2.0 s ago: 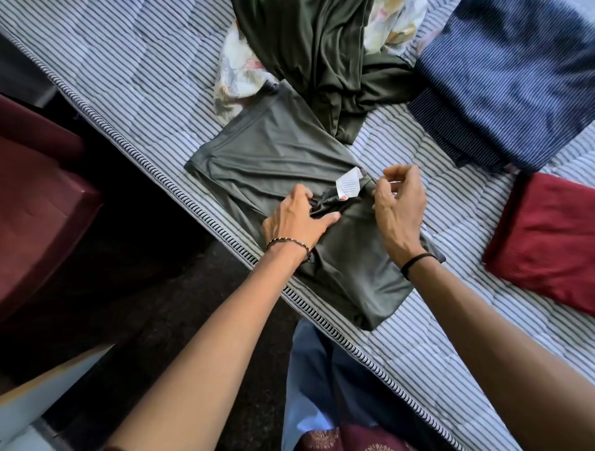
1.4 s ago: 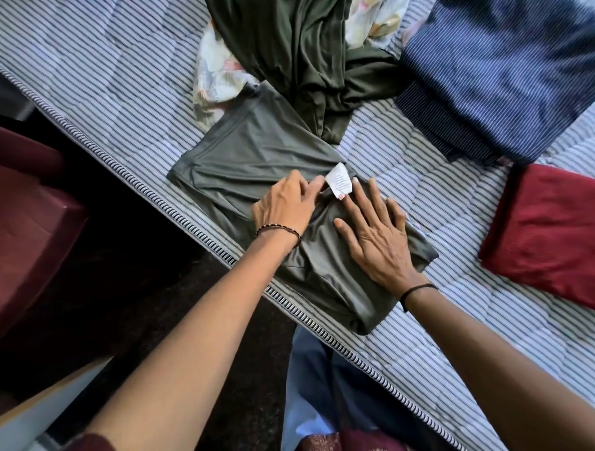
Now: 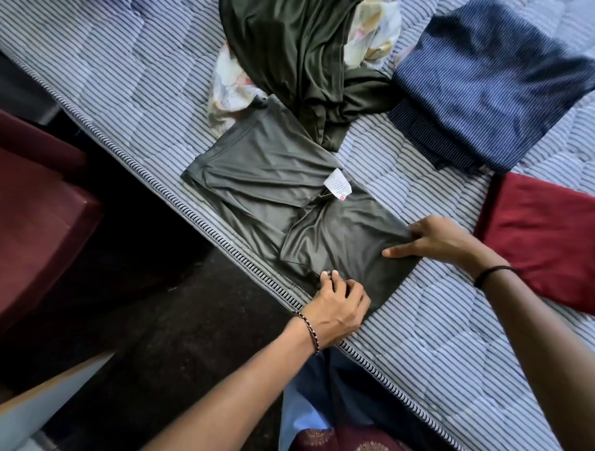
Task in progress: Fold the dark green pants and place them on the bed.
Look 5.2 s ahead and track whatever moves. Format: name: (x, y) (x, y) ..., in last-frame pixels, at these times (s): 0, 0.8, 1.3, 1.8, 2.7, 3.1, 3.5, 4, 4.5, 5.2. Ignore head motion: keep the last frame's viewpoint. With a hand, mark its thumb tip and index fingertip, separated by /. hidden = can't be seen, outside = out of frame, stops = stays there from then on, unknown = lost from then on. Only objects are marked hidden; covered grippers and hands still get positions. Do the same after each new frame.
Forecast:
grey-green garment: (299, 209) (286, 191) (273, 177) (265, 179) (257, 174) (262, 181) (267, 175) (262, 175) (273, 184) (359, 213)
left hand: (350, 307)/(347, 292) (320, 247)/(321, 243) (256, 193)/(271, 196) (235, 160)/(215, 168) (222, 160)/(205, 141) (239, 185)/(237, 164) (229, 158)/(199, 150) (243, 145)/(220, 155) (246, 146)/(234, 154) (333, 184)/(308, 200)
right hand: (384, 256)/(419, 252) (384, 208)/(376, 205) (328, 151)/(319, 140) (270, 115)/(282, 121) (264, 140)/(263, 131) (277, 166)/(275, 143) (328, 161)/(345, 155) (302, 158)/(308, 165) (324, 160)/(328, 163) (432, 180)/(426, 197)

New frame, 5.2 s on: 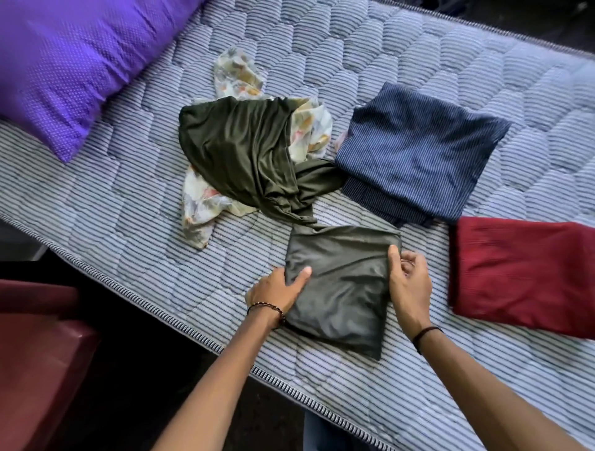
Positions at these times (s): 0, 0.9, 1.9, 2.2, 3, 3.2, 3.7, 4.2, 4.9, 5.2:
dark green shorts: (251, 153) (251, 153) (251, 153) (250, 154) (230, 205) (239, 215) (245, 221) (239, 215) (158, 236) (131, 244)
left hand: (308, 267)/(290, 284) (300, 269)/(285, 254) (265, 230)/(266, 210) (241, 224)/(242, 209) (218, 249)/(217, 256) (199, 229)/(199, 245) (199, 165)/(186, 170) (179, 188)/(157, 195) outside outside
right hand: (394, 245)/(395, 259) (376, 277)/(398, 272) (287, 200)/(299, 194) (271, 180)/(284, 187) (234, 194)/(242, 211) (245, 178)/(251, 181) (240, 183)/(239, 163) (236, 179)/(248, 164) (218, 109)/(238, 117) (143, 98)/(200, 78)

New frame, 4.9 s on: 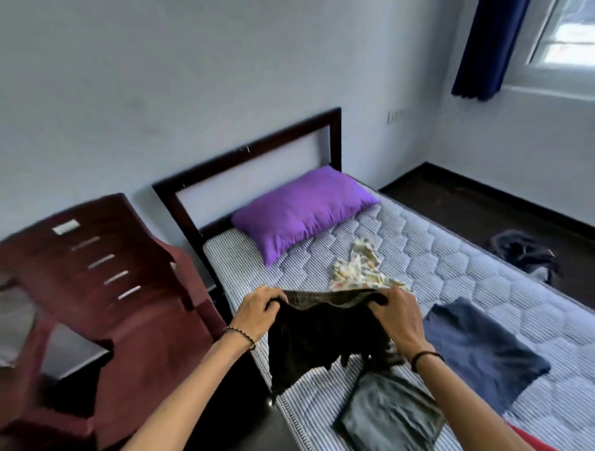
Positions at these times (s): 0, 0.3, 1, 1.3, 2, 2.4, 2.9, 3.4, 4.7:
dark green shorts: (321, 330) (316, 330) (304, 301) (308, 294) (312, 312) (316, 308) (327, 295) (316, 311) (302, 299)
left hand: (272, 306)/(286, 304) (265, 300)/(264, 291) (250, 257)/(246, 246) (245, 260)/(230, 257) (232, 261)/(248, 265) (236, 278)/(233, 278) (256, 267)/(253, 252) (287, 274)/(286, 267) (284, 281)/(274, 261)
right hand: (371, 302)/(378, 309) (359, 300)/(374, 299) (352, 288)/(385, 295) (356, 264)/(390, 272) (363, 291)/(369, 288) (361, 280)/(399, 282) (371, 264)/(382, 259) (336, 258)/(348, 258) (328, 266)/(332, 257)

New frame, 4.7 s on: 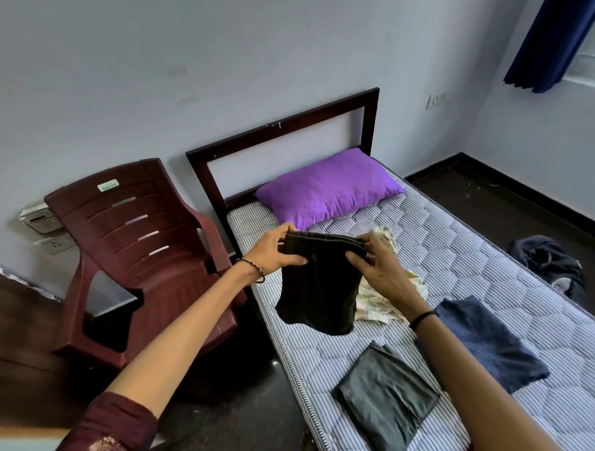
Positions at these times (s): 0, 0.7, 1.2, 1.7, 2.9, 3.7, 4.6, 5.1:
dark green shorts: (319, 281) (339, 312) (346, 323) (349, 363) (373, 370) (391, 399) (389, 401) (387, 397)
left hand: (306, 264)/(299, 245) (316, 286)/(317, 295) (310, 304)/(312, 298) (322, 370)/(325, 348) (354, 397)/(364, 398) outside/(390, 450) (376, 403)/(368, 387) (372, 395)/(367, 381)
right hand: (348, 256)/(353, 248) (365, 261)/(356, 270) (367, 302)/(371, 307) (372, 351)/(372, 340) (426, 398)/(410, 367) (428, 409)/(431, 392) (395, 378)/(397, 363) (391, 365)/(387, 355)

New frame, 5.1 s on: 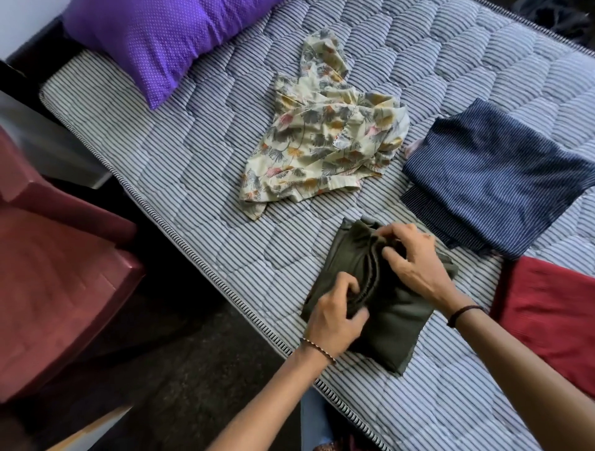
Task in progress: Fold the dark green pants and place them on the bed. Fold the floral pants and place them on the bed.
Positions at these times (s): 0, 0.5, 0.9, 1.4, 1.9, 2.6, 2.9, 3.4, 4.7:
dark green shorts: (386, 298) (367, 293) (374, 290) (376, 289) (368, 286) (379, 291) (380, 296) (383, 296) (388, 301)
left hand: (362, 303)/(351, 285) (335, 274)/(317, 252) (343, 282)/(327, 254) (363, 298)/(365, 273) (398, 362)/(378, 333) (415, 335)/(406, 323) (385, 324)/(379, 255) (375, 305)/(375, 259) (276, 186)/(271, 188)
right hand: (381, 248)/(373, 235) (382, 264)/(382, 249) (409, 261)/(409, 247) (404, 295)/(415, 290) (426, 267)/(442, 269) (437, 272)/(442, 271) (385, 293)/(390, 261) (381, 288)/(388, 265) (330, 203)/(321, 185)

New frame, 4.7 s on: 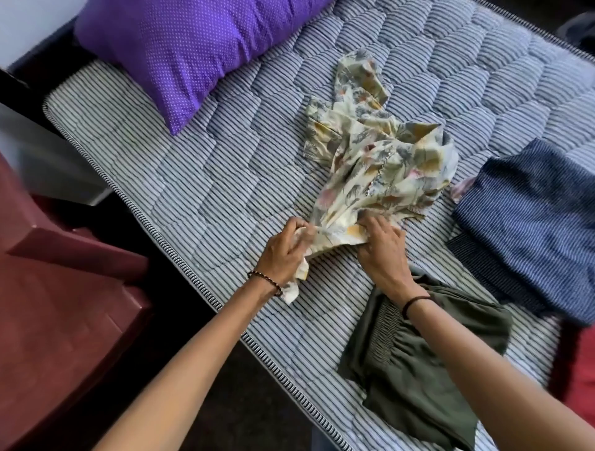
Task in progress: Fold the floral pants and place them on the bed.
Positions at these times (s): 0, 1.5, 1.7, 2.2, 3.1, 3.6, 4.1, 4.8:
floral garment: (367, 172) (346, 261) (347, 259) (332, 250) (328, 249) (326, 249) (329, 247) (322, 245)
left hand: (314, 232)/(306, 231) (339, 233)/(332, 234) (349, 227)/(326, 216) (247, 187)/(258, 195) (263, 208)/(234, 186) (294, 178)/(283, 178) (281, 199)/(266, 186) (270, 173)/(266, 181)
right hand: (370, 249)/(360, 227) (354, 228)/(376, 221) (360, 228)/(374, 229) (438, 204)/(421, 218) (412, 224)/(428, 203) (377, 200)/(381, 201) (381, 189)/(383, 185) (361, 180)/(375, 169)

